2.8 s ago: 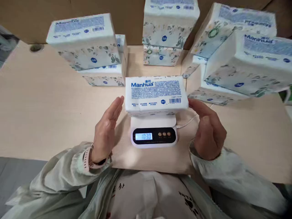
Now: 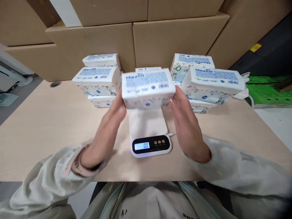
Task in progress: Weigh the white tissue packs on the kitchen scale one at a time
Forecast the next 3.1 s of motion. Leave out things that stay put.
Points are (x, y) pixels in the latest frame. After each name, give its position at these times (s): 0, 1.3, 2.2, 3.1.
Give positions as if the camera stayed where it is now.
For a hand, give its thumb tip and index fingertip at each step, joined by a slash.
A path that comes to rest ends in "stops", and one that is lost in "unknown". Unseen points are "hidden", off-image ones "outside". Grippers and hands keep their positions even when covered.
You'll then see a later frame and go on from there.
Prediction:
white Manhua tissue pack: (148, 88) (148, 110) stops
left hand: (127, 107)/(134, 87) (113, 128)/(121, 110) (116, 129)/(122, 110) (107, 127)/(117, 112)
right hand: (171, 106)/(173, 82) (186, 124)/(179, 112) (186, 123)/(177, 114) (183, 124)/(177, 114)

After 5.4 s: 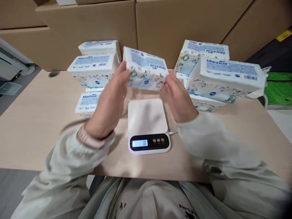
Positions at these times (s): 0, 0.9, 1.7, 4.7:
white Manhua tissue pack: (145, 69) (85, 91) stops
white Manhua tissue pack: (224, 80) (224, 80) (224, 80) (158, 105)
left hand: (126, 77)/(133, 62) (100, 128)/(113, 109) (102, 129)/(118, 112) (126, 137)/(136, 107)
right hand: (166, 76)/(165, 69) (193, 122)/(189, 107) (191, 125)/(182, 111) unknown

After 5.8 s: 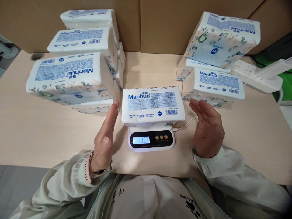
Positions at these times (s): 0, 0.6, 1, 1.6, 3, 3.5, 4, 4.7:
white Manhua tissue pack: (153, 106) (153, 106) (153, 107) (154, 79) (149, 60) (154, 56) (149, 59) (149, 59)
white Manhua tissue pack: (214, 87) (214, 87) (214, 87) (214, 87) (214, 87) (214, 87) (227, 82) (155, 104)
left hand: (110, 137)/(115, 105) (111, 135)/(114, 107) (121, 132)/(119, 114) (146, 92)/(133, 71) (148, 74)/(140, 53) (152, 64)/(156, 44) (198, 91)/(208, 74) (111, 137)/(115, 111)
right hand: (216, 123)/(203, 102) (214, 128)/(197, 110) (187, 129)/(187, 110) (162, 88)/(169, 71) (250, 94)/(249, 83) (260, 93)/(265, 80) (249, 104)/(249, 78) (204, 122)/(202, 99)

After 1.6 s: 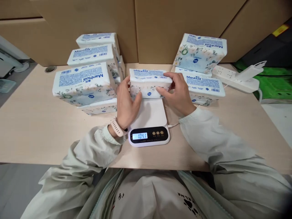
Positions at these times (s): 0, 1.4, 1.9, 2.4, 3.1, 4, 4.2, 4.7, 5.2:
white Manhua tissue pack: (150, 83) (145, 69) (150, 65) (144, 68) stops
white Manhua tissue pack: (203, 89) (203, 89) (203, 89) (201, 81) (150, 101) stops
left hand: (143, 93)/(132, 77) (145, 80)/(138, 64) (148, 72)/(151, 57) (177, 86)/(186, 76) (114, 126)/(118, 105) (109, 123)/(114, 107) (109, 123)/(115, 108) (107, 125)/(114, 111) (109, 125)/(117, 116)
right hand: (157, 90)/(161, 76) (226, 91)/(224, 83) (236, 91)/(238, 81) (224, 98)/(222, 79) (191, 115)/(188, 97) (200, 116)/(185, 104) (199, 115)/(186, 103) (196, 116)/(185, 104) (193, 115)/(184, 105)

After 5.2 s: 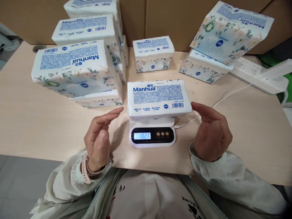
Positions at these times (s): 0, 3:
white Manhua tissue pack: (231, 33) (245, 27)
left hand: (106, 126)/(117, 116) outside/(244, 2)

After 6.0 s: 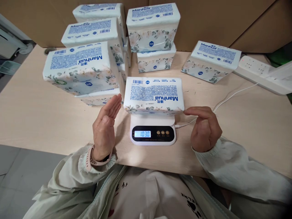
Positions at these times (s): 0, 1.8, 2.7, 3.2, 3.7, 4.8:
white Manhua tissue pack: (211, 61) (195, 61) (157, 99) (157, 99) (158, 99) hidden
left hand: (105, 113)/(117, 96) (156, 114)/(151, 52) (105, 119)/(116, 99) (109, 119)/(119, 100) (114, 120)/(122, 101) unknown

